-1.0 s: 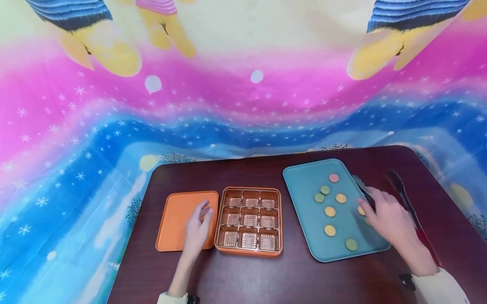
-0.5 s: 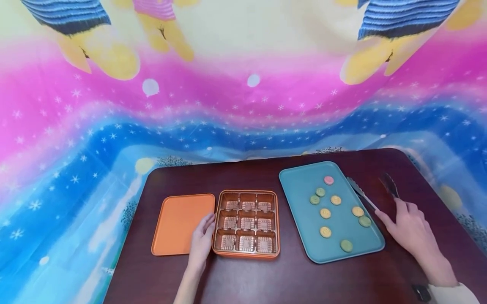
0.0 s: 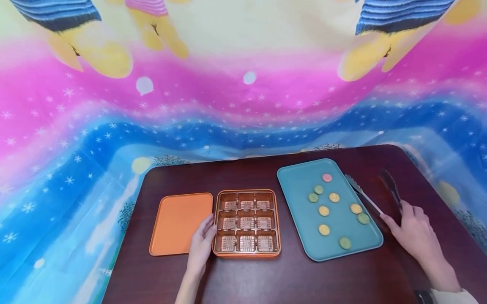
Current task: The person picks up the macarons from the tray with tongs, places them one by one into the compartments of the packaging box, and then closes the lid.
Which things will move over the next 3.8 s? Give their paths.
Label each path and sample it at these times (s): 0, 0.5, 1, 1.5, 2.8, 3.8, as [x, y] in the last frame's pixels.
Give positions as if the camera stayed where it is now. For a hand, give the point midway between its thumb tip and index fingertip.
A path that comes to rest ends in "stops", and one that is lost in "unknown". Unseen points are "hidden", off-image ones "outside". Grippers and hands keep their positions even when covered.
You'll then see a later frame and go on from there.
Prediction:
metal tongs with red handles: [391, 208] [391, 211] [392, 211] [394, 200] [356, 201] [349, 199]
right hand: [399, 209] [403, 219] [403, 226] [407, 221] [377, 221] [370, 220]

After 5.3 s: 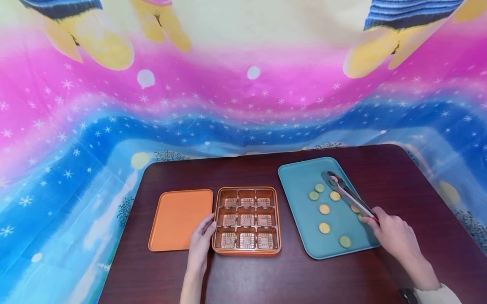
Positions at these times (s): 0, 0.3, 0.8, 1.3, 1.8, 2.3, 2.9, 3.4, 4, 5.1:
metal tongs with red handles: [353, 198] [353, 198] [352, 197] [351, 195] [341, 196] [332, 196] [318, 199] [307, 202] [297, 210] [290, 213]
pink macaron: [334, 178] [335, 179] [334, 177] [330, 175] [320, 176] [311, 176] [295, 178] [285, 183] [273, 190] [266, 198]
right hand: [371, 219] [372, 220] [371, 218] [368, 216] [360, 218] [352, 218] [339, 220] [329, 224] [320, 230] [311, 235]

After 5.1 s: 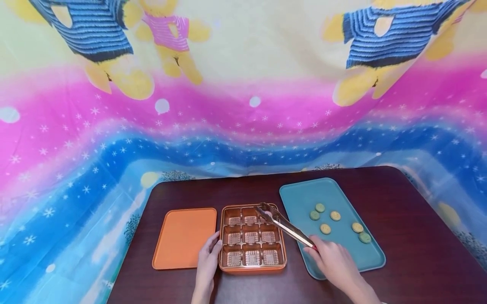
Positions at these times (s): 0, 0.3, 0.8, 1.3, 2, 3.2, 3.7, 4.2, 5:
metal tongs with red handles: [290, 228] [290, 228] [300, 226] [323, 224] [337, 226] [343, 227] stops
right hand: [311, 250] [311, 249] [320, 246] [344, 248] [358, 250] [363, 252] stops

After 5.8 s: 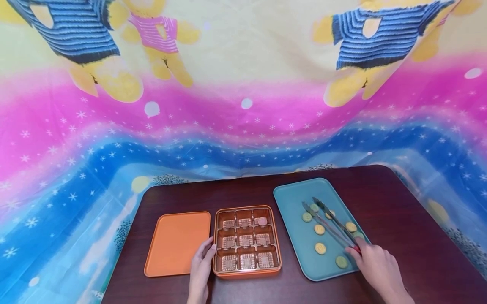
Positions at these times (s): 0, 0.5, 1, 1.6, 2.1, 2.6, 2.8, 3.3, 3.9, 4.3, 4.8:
metal tongs with red handles: [334, 226] [336, 229] [336, 230] [337, 230] [337, 231] [336, 231] [336, 231] [338, 233] [338, 234] [336, 231] [340, 235]
right hand: [355, 252] [356, 252] [358, 252] [358, 252] [358, 251] [358, 251] [358, 252] [361, 256] [362, 258] [360, 255] [363, 260]

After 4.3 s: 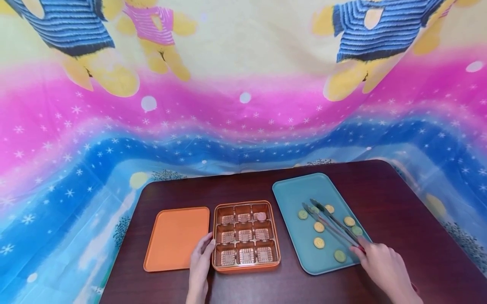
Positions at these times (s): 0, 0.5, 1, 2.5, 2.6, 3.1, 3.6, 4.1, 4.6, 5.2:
metal tongs with red handles: [335, 226] [338, 230] [335, 228] [336, 223] [336, 223] [330, 216] [317, 216] [298, 225] [309, 231] [311, 245]
green macaron: [315, 209] [315, 210] [314, 210] [317, 207] [317, 205] [311, 198] [297, 199] [282, 229] stops
right hand: [359, 250] [362, 254] [359, 252] [359, 248] [358, 248] [352, 241] [338, 240] [321, 251] [336, 256] [339, 268]

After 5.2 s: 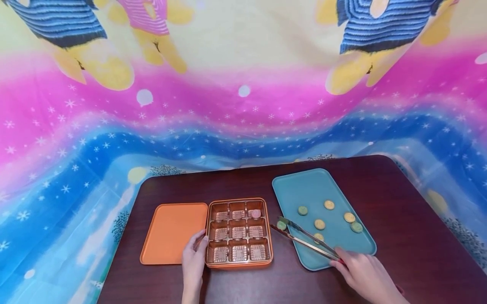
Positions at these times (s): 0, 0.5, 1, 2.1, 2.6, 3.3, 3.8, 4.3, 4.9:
metal tongs with red handles: [310, 241] [310, 237] [312, 236] [312, 241] [312, 241] [319, 246] [320, 245] [319, 232] [309, 228]
green macaron: [282, 225] [282, 225] [282, 225] [282, 229] [285, 231] [285, 238] [286, 235] [283, 219] [271, 214]
right hand: [338, 265] [336, 252] [339, 250] [340, 261] [341, 263] [348, 264] [350, 264] [349, 254] [337, 248]

